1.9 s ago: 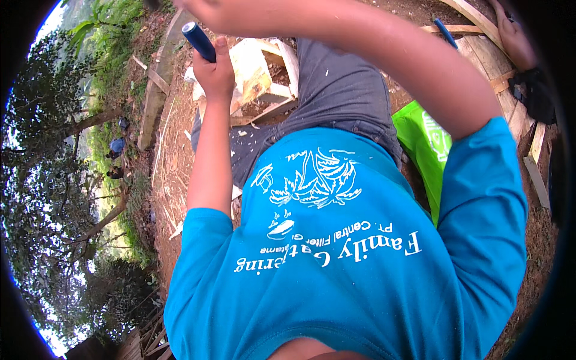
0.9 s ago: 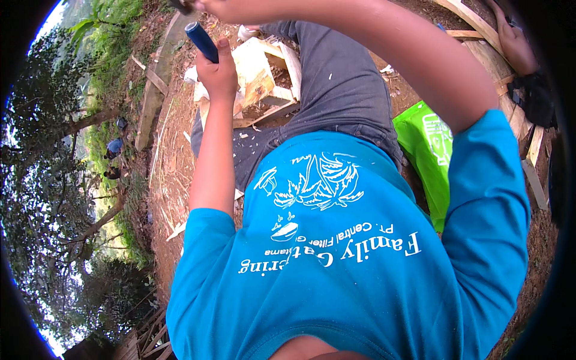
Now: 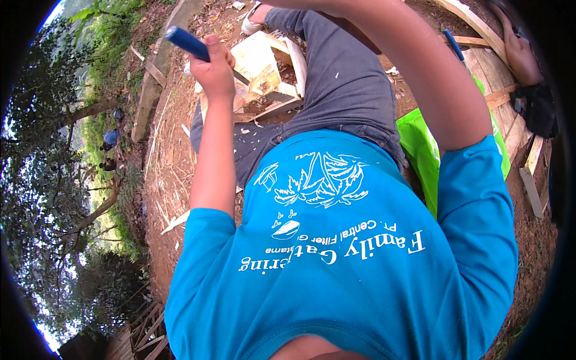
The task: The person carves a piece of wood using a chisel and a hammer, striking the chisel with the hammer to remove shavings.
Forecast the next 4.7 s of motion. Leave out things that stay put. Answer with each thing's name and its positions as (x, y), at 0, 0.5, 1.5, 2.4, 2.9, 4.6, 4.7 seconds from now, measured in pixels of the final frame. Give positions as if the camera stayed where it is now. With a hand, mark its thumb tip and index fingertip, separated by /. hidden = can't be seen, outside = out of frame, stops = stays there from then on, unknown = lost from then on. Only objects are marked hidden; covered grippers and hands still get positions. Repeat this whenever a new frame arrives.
blue-handled chisel: (203, 54) (203, 53) (210, 61) (210, 57) (216, 60) stops
wooden-handled hammer: (347, 29) (349, 47) (344, 52) (146, 9) (188, 18) (164, 9) (148, 7)
left hand: (214, 35)/(215, 51) (219, 36)/(215, 47) (221, 46)/(222, 57) (222, 44)/(223, 52) (231, 47)/(228, 58) stops
right hand: outside outside/(245, 9) outside/(206, 5) (161, 2)/(199, 15) (187, 6)/(225, 23) (188, 16)/(214, 20) (188, 19)/(216, 21)

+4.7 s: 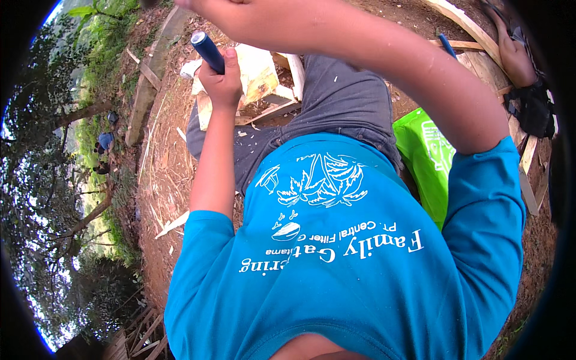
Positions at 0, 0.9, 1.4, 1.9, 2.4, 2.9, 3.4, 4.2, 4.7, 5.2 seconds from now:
blue-handled chisel: (218, 65) (209, 64) (211, 68) (164, 114) (170, 135) (194, 80) (193, 73) (199, 70) (209, 83) (206, 80)
wooden-handled hammer: (155, 3) (198, 34) (302, 44) (226, 57) (222, 66) (309, 46) (318, 47) (110, 34) (132, 24) (141, 27)
left hand: (231, 51)/(231, 61) (221, 51)/(222, 63) (222, 54)/(222, 63) (151, 101)/(163, 108) (161, 123)/(172, 130) (200, 64)/(204, 73) (204, 53)/(206, 64) (216, 55)/(211, 55) (222, 65)/(219, 62) (224, 59)/(218, 55)
right hand: (195, 16)/(221, 21) (178, 15)/(194, 22) (181, 1)/(198, 5) (226, 85)/(232, 64) (227, 94)/(230, 74) (250, 19)/(240, 7) (280, 44)/(278, 44) (140, 35)/(189, 51) (168, 42)/(206, 57) (178, 42)/(228, 59)

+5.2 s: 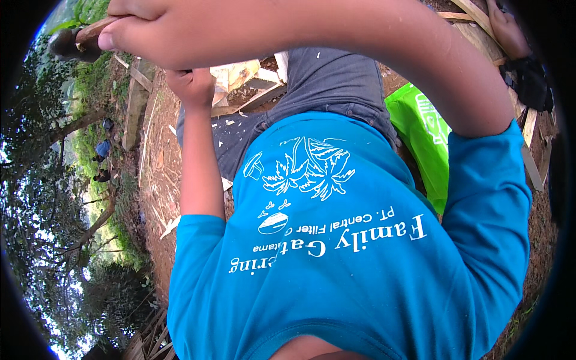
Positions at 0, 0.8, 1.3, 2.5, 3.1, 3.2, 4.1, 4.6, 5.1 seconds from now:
wooden-handled hammer: (97, 29) (140, 44) (134, 30) (166, 1) (140, 6) (130, 8) (162, 27) (143, 7) outside
left hand: (201, 49)/(194, 45) (194, 58)/(185, 51) (199, 54)/(191, 44) (191, 47)/(189, 53) (214, 56)/(196, 42) (215, 54)/(196, 43) (198, 53)/(187, 45) (200, 51)/(193, 50) (197, 52)/(192, 61)
right hand: (132, 34)/(186, 42) (154, 46)/(174, 45) (130, 50)/(163, 55) (163, 5)/(195, 24) outside/(189, 22) (152, 4)/(192, 29) (153, 38)/(177, 38) (158, 26)/(185, 34) (135, 11)/(164, 11)

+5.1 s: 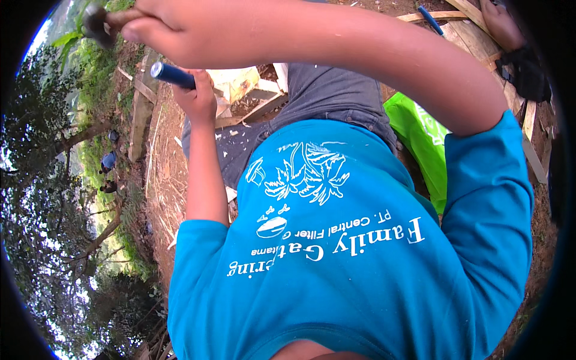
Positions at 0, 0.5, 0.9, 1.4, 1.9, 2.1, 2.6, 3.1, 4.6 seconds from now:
blue-handled chisel: (187, 80) (193, 83) (189, 81) (196, 82) (194, 92) (174, 91) (159, 122) (169, 120) (173, 81)
wooden-handled hammer: (128, 17) (144, 18) (168, 41) (151, 25) (134, 37) (168, 26) (188, 72) (184, 82) (164, 40)
left hand: (199, 66)/(194, 75) (206, 67)/(201, 76) (204, 66)/(203, 75) (213, 68)/(204, 69) (205, 73)/(199, 75) (181, 76)/(182, 86) (157, 109)/(163, 114) (171, 105)/(176, 110) (185, 73)/(187, 75)
right hand: (138, 29)/(165, 29) (145, 22)/(179, 37) (163, 49)/(200, 59) (170, 58)/(198, 54) (150, 57)/(180, 57) (159, 46)/(180, 41) (196, 97)/(199, 77) (199, 101)/(190, 87) (152, 88)/(172, 48)

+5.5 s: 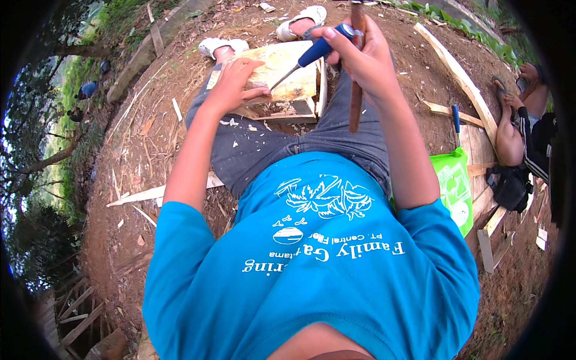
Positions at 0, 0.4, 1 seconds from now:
blue-handled chisel: (311, 56) (294, 50) (284, 47)
wooden-handled hammer: (357, 49) (339, 79) (329, 73)
left hand: (267, 89)/(262, 63) (282, 69)/(286, 46) (291, 60)/(296, 66)
right hand: (320, 25)/(337, 23) (296, 22)/(309, 5) (281, 19)/outside

